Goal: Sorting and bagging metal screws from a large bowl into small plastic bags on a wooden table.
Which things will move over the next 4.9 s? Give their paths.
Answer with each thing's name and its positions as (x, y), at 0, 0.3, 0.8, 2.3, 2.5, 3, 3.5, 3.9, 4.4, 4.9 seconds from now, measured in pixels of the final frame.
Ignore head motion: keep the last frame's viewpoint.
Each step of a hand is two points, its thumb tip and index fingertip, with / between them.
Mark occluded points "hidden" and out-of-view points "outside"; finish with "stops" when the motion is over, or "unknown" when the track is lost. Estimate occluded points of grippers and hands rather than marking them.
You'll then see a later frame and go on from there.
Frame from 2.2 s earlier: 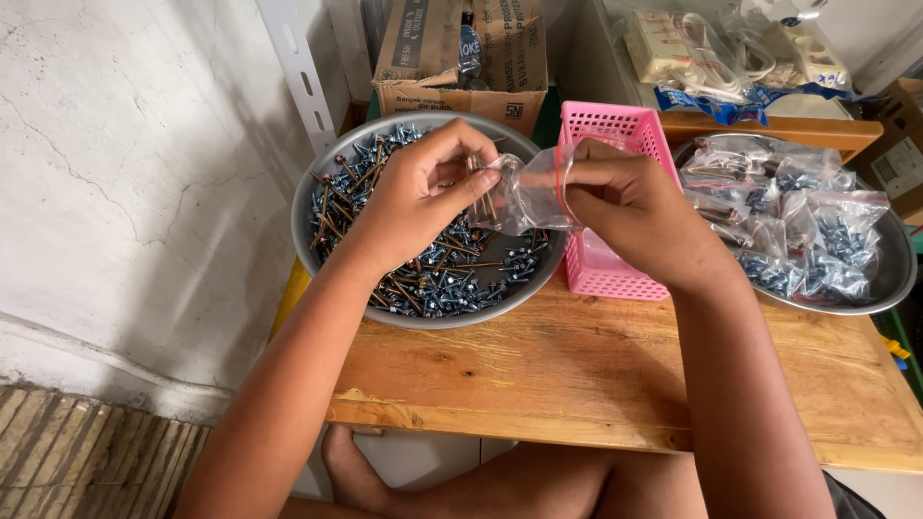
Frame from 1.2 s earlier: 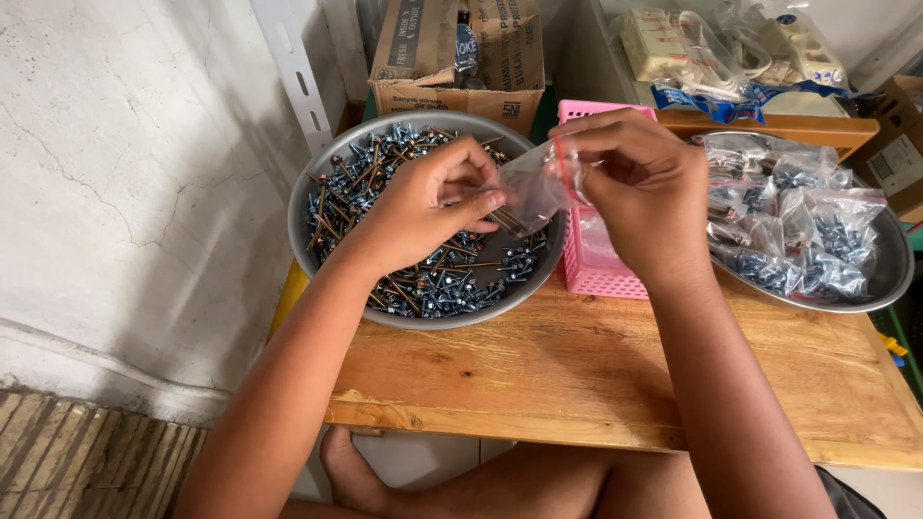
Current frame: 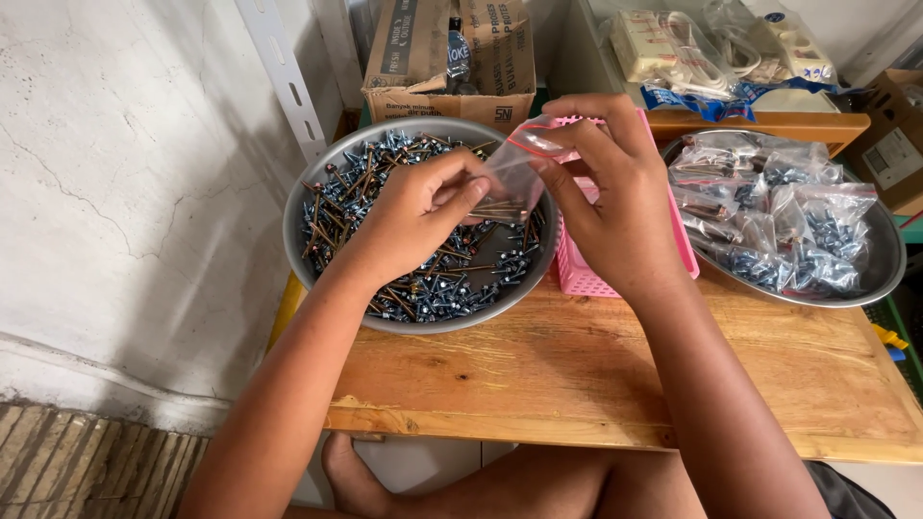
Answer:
clear zip bag of long brass screws: (513, 176) (498, 123) (464, 116) (493, 201) (492, 195) (483, 221) (485, 239) (511, 218) (497, 210) (492, 222)
left hand: (486, 193)/(496, 189) (469, 157)/(478, 155) (478, 193)/(471, 147) (472, 148)/(487, 182) (461, 144)/(478, 184) (477, 166)/(474, 207) (495, 188)/(474, 229) (486, 170)/(485, 214) (477, 160)/(478, 194) (483, 173)/(474, 213)
right hand: (540, 159)/(540, 129) (526, 179)/(582, 96) (544, 167)/(554, 103) (533, 173)/(531, 159) (539, 172)/(533, 169) (513, 194)/(506, 185) (502, 207)/(500, 204) (530, 186)/(527, 184) (524, 185)/(523, 179) (520, 177)/(514, 201)

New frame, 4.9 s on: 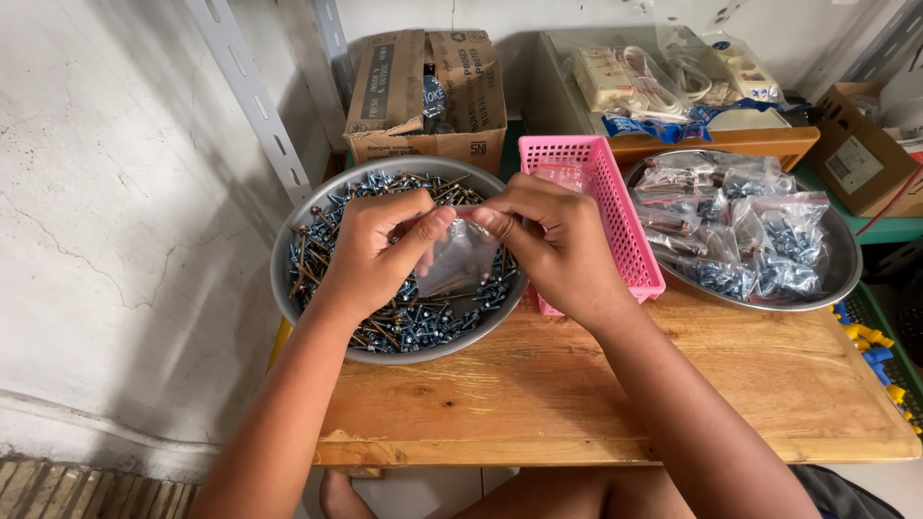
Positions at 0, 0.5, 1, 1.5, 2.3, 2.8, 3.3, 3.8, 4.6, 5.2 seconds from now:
clear zip bag of long brass screws: (459, 254) (451, 194) (460, 176) (477, 211) (449, 218) (488, 196) (780, 208) (840, 248) (826, 251) (826, 251)
clear zip bag with red seal: hidden hidden hidden hidden hidden hidden hidden hidden (606, 203) (625, 168)
left hand: (447, 210)/(442, 246) (445, 206)/(443, 202) (443, 192)/(410, 127) (466, 231)/(468, 203) (446, 207)/(454, 203) (505, 205)/(498, 185) (781, 218)/(796, 199) (869, 269)/(844, 255) (575, 209)/(576, 212) (592, 174)/(588, 174)
right hand: (479, 211)/(477, 233) (483, 217)/(533, 162) (495, 232)/(484, 190) (498, 222)/(497, 196) (475, 233)/(470, 215) (527, 214)/(526, 189) (834, 239)/(849, 209) (861, 256)/(862, 250) (613, 219)/(612, 199) (678, 182)/(692, 134)

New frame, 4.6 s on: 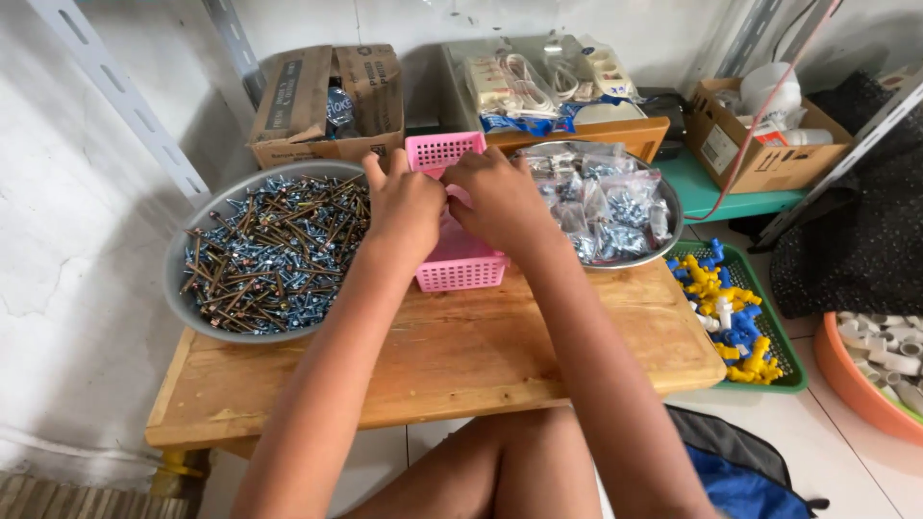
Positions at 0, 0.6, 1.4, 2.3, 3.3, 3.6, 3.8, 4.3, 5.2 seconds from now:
clear zip bag with red seal: (450, 192) (434, 156) (434, 147) (431, 167) (364, 199) (285, 168) (214, 159) (234, 175) (206, 162)
left hand: (429, 199)/(432, 202) (410, 163)/(403, 162) (435, 160)/(431, 155) (437, 179)/(432, 187) (381, 206)/(362, 163) (312, 176)/(264, 119) (226, 165)/(199, 127) (260, 174)/(232, 150) (232, 154)/(194, 129)
right hand: (450, 203)/(449, 187) (477, 165)/(482, 126) (434, 178)/(450, 179) (445, 174)/(431, 181) (375, 213)/(365, 195) (354, 214)/(337, 196) (338, 248)/(328, 232) (328, 249)/(317, 236) (298, 260)/(279, 241)

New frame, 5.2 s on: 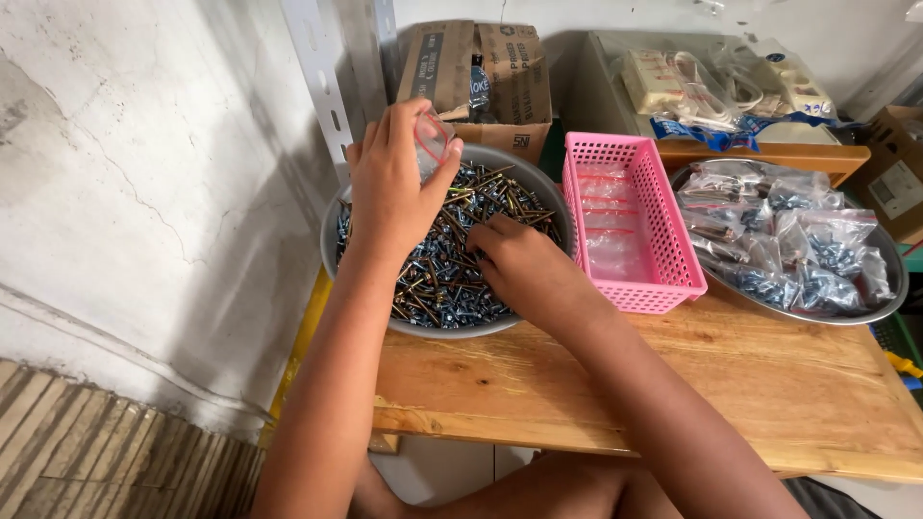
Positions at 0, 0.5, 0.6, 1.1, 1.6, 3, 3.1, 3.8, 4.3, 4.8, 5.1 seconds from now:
clear zip bag with red seal: (430, 147) (438, 151) (442, 156) (473, 183) (482, 197) (464, 164) (463, 165) (464, 166) (432, 176) (453, 174) (463, 193)
left hand: (457, 142)/(428, 110) (465, 144)/(447, 126) (467, 147)/(449, 126) (494, 199)/(481, 160) (502, 220)/(499, 164) (496, 162)/(468, 139) (494, 160)/(465, 139) (488, 155)/(467, 142) (453, 138)/(466, 135) (498, 177)/(490, 166) (492, 224)/(501, 191)
right hand: (485, 261)/(467, 238) (478, 269)/(471, 260) (479, 267)/(468, 256) (514, 181)/(519, 180) (496, 197)/(501, 198) (496, 274)/(495, 270) (500, 275)/(497, 273) (514, 275)/(500, 276) (510, 276)/(495, 260) (525, 185)/(525, 185) (504, 204)/(488, 186)

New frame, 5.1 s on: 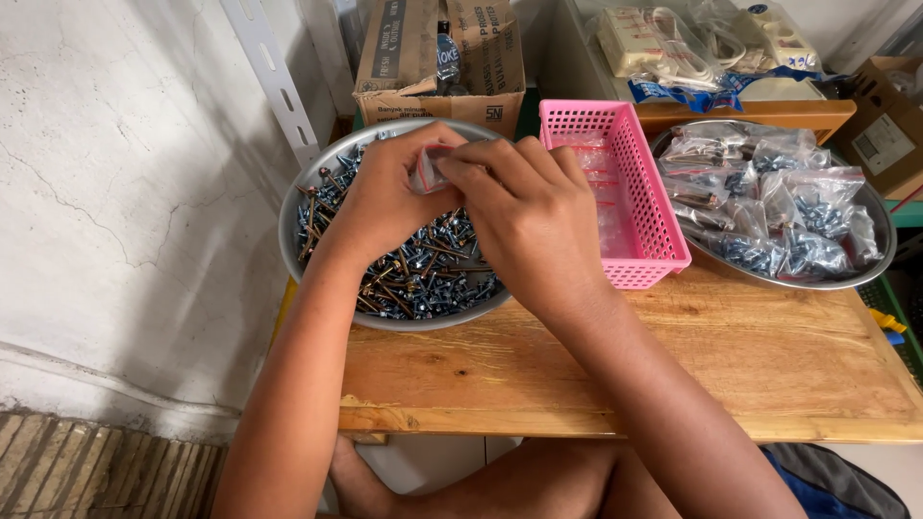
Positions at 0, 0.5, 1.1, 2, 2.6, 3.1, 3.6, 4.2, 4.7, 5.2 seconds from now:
clear zip bag with red seal: (428, 170) (387, 121) (387, 149) (422, 155) (421, 177) (394, 162) (385, 158) (426, 177) (404, 182) (395, 156)
left hand: (463, 203)/(469, 165) (427, 123)/(409, 112) (419, 117)/(420, 104) (466, 150)/(466, 138) (472, 155)/(465, 148) (427, 120)/(430, 117) (415, 115)/(421, 112) (470, 191)/(473, 177) (447, 158)/(448, 149) (435, 148)/(433, 131)
right hand: (471, 179)/(452, 161) (474, 238)/(469, 237) (479, 248)/(488, 237) (483, 143)/(480, 146) (483, 154)/(470, 150) (487, 261)/(490, 251) (482, 181)/(480, 186) (460, 159)/(441, 174) (490, 176)/(501, 185) (499, 243)/(499, 239)

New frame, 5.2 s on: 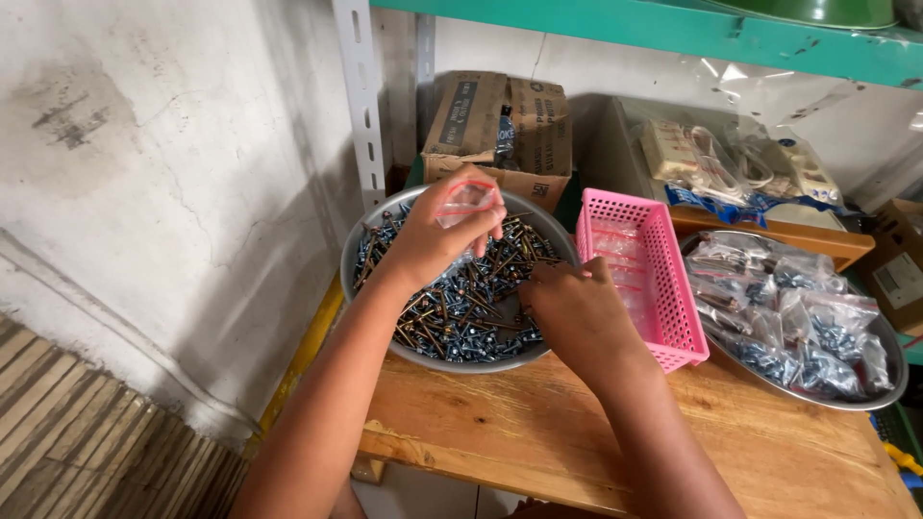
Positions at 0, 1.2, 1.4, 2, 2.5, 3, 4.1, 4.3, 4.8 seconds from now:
clear zip bag with red seal: (467, 216) (485, 220) (480, 211) (482, 211) (500, 246) (481, 217) (474, 214) (477, 216) (488, 240)
left hand: (503, 215)/(503, 201) (512, 229)/(507, 216) (506, 215)/(504, 204) (507, 214)/(502, 205) (528, 262)/(525, 241) (510, 223)/(506, 215) (503, 215)/(501, 206) (507, 220)/(501, 211) (522, 259)/(520, 231)
right hand: (537, 304)/(537, 301) (550, 237)/(557, 248) (539, 301)/(545, 291) (536, 282)/(541, 270) (533, 240)/(526, 247) (527, 261)/(535, 264) (536, 304)/(532, 295) (537, 244)/(529, 247) (513, 236)/(500, 236)

